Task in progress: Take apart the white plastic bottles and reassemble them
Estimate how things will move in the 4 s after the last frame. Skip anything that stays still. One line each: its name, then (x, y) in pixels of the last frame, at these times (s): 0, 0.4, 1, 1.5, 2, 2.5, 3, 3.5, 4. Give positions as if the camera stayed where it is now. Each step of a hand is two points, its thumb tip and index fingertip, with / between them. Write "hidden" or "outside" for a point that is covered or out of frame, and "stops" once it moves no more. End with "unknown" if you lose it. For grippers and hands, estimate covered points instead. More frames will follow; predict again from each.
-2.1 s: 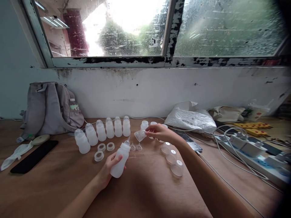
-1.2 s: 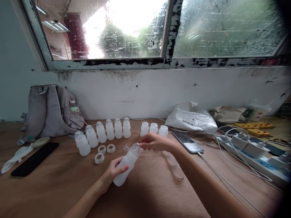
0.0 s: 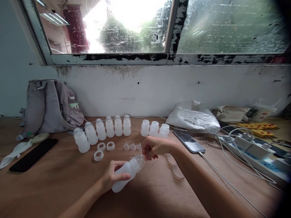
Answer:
white plastic baby bottle: (125, 176) (125, 176) (122, 158) (136, 128) stops
clear plastic bottle cap: (140, 161) (140, 161) (128, 144) (138, 119) (136, 118) stops
white plastic screw ring: (99, 156) (99, 156) (99, 156) (99, 156) (99, 156) (106, 158) (114, 160) (122, 166) (126, 168)
clear silicone nipple: (139, 147) (139, 147) (139, 147) (139, 147) (139, 147) (139, 146) (130, 160) (123, 165) (126, 168)
left hand: (131, 176)/(134, 171) (131, 176)/(134, 172) (123, 160)/(122, 147) (116, 153)/(115, 148) (111, 158)/(114, 151) (104, 153)/(105, 147) (115, 160)/(117, 152) (126, 170)/(125, 159) (131, 176)/(130, 161)
right hand: (148, 159)/(148, 160) (147, 161)/(148, 160) (130, 138)/(131, 140) (138, 119)/(138, 117) (135, 118)/(136, 114) (139, 145)/(139, 141) (131, 165)/(129, 161) (132, 171)/(124, 163) (137, 160)/(130, 158)

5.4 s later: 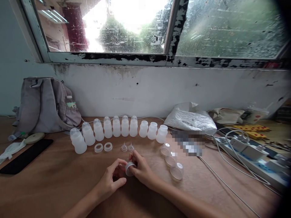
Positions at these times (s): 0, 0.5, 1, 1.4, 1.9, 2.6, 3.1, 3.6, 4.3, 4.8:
white plastic screw ring: (130, 169) (131, 165) (122, 160) (117, 158) (116, 160) (110, 159) (115, 156) stops
clear silicone nipple: (129, 169) (125, 163) (117, 160) (113, 158) (112, 161) (106, 158) (110, 155) stops
white plastic baby bottle: (143, 129) (143, 129) (143, 128) (142, 131) (139, 149) (132, 154) (128, 159) stops
left hand: (126, 180)/(128, 168) (125, 166)/(123, 159) (120, 159)/(118, 159) (113, 153)/(115, 163) (112, 154)/(112, 165) (108, 151)/(109, 158) (110, 152)/(112, 158) (110, 152)/(111, 158) (110, 152)/(108, 164) (111, 152)/(110, 158)
right hand: (132, 167)/(130, 162) (127, 163)/(129, 159) (137, 140)/(139, 128) (144, 131)/(144, 128) (137, 144)/(138, 139) (131, 162)/(131, 149) (129, 166)/(127, 152) stops

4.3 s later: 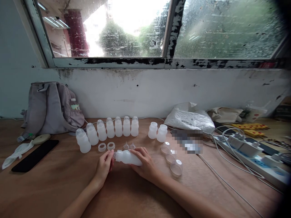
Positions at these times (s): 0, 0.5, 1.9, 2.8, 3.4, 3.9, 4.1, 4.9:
white plastic screw ring: (119, 156) (119, 155) (120, 154) (121, 154) (120, 156) (120, 158) (120, 158) (118, 149)
clear silicone nipple: (114, 155) (115, 155) (116, 153) (117, 153) (116, 155) (115, 156) (115, 155) (118, 143)
white plastic baby bottle: (130, 158) (130, 158) (131, 157) (132, 158) (131, 160) (131, 163) (131, 163) (118, 167)
left hand: (114, 150)/(112, 161) (115, 151)/(113, 156) (115, 151)/(114, 146) (118, 153)/(117, 149) (118, 153)/(118, 151) (120, 157)/(124, 155) (120, 157)/(124, 156) (117, 156)/(117, 149)
right hand: (132, 164)/(129, 151) (132, 164)/(129, 151) (133, 163)/(130, 150) (131, 164)/(130, 151) (130, 167)/(129, 154) (129, 169)/(129, 159) (128, 168)/(129, 163) (171, 156)/(175, 157)

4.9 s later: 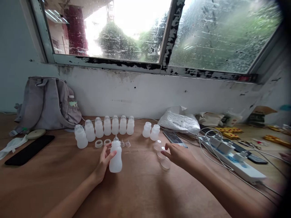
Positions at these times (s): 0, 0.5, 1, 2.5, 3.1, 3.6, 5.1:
white plastic screw ring: (116, 144) (121, 146) (122, 147) (126, 150) (125, 149) (141, 122) (140, 122)
clear silicone nipple: (116, 139) (123, 141) (125, 143) (129, 145) (127, 144) hidden hidden
white plastic baby bottle: (115, 158) (115, 160) (116, 160) (118, 164) (118, 161) (139, 128) (139, 127)
clear plastic bottle cap: (165, 162) (139, 141) (128, 139) (129, 145) (127, 143) (142, 120) (140, 119)
clear silicone nipple: (128, 144) (128, 144) (128, 144) (128, 144) (128, 144) (128, 144) (126, 150)
left hand: (115, 150)/(114, 144) (117, 150)/(116, 147) (118, 149)/(118, 147) (121, 154)/(121, 151) (121, 154)/(120, 151) (116, 152)/(117, 150) (111, 145)/(112, 143)
right hand: (162, 151)/(165, 153) (145, 142)/(143, 138) (133, 138)/(134, 136) (133, 145)/(129, 141) (131, 144)/(126, 141) (141, 120)/(140, 117) (129, 153)/(127, 150)

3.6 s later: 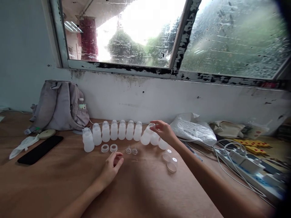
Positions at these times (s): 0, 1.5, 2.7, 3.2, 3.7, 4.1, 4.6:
white plastic screw ring: (114, 148) (117, 149) (134, 155) (140, 154) (140, 156) (141, 156) (139, 154)
clear silicone nipple: (135, 151) (134, 158) (137, 155) (139, 154) (139, 155) (139, 155) (136, 153)
left hand: (123, 159)/(123, 157) (117, 150)/(118, 148) (134, 149)/(135, 152) (138, 156)/(139, 153) (136, 162)/(139, 154) (138, 161)/(140, 155) (138, 153)/(136, 153)
right hand: (150, 127)/(150, 123) (136, 161)/(134, 158) (141, 158)/(136, 152) (142, 154)/(142, 153) (142, 155)/(142, 153) (142, 155)/(141, 152) (142, 153)/(139, 149)

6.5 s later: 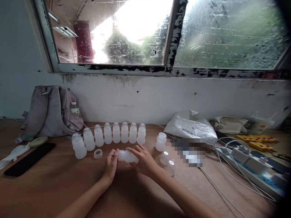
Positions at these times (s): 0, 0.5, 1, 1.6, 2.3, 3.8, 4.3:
white plastic screw ring: (121, 156) (125, 153) (126, 154) (126, 154) (125, 155) (128, 148) (133, 154)
clear silicone nipple: (118, 155) (121, 152) (121, 154) (122, 154) (120, 152) (129, 144) (136, 148)
white plastic baby bottle: (130, 157) (134, 155) (134, 156) (135, 156) (134, 163) (124, 162) (127, 167)
clear plastic bottle cap: (164, 158) (164, 158) (164, 158) (164, 158) (164, 158) (162, 158) (155, 154)
left hand: (119, 150)/(117, 158) (121, 155)/(121, 148) (122, 154)/(120, 149) (122, 152)/(123, 152) (124, 154)/(126, 149) (124, 154)/(127, 152) (128, 157)/(130, 155)
right hand: (132, 163)/(125, 149) (133, 163)/(128, 148) (135, 164)/(129, 149) (136, 163)/(130, 149) (129, 167)/(130, 155) (166, 154)/(164, 152) (158, 152)/(156, 149)

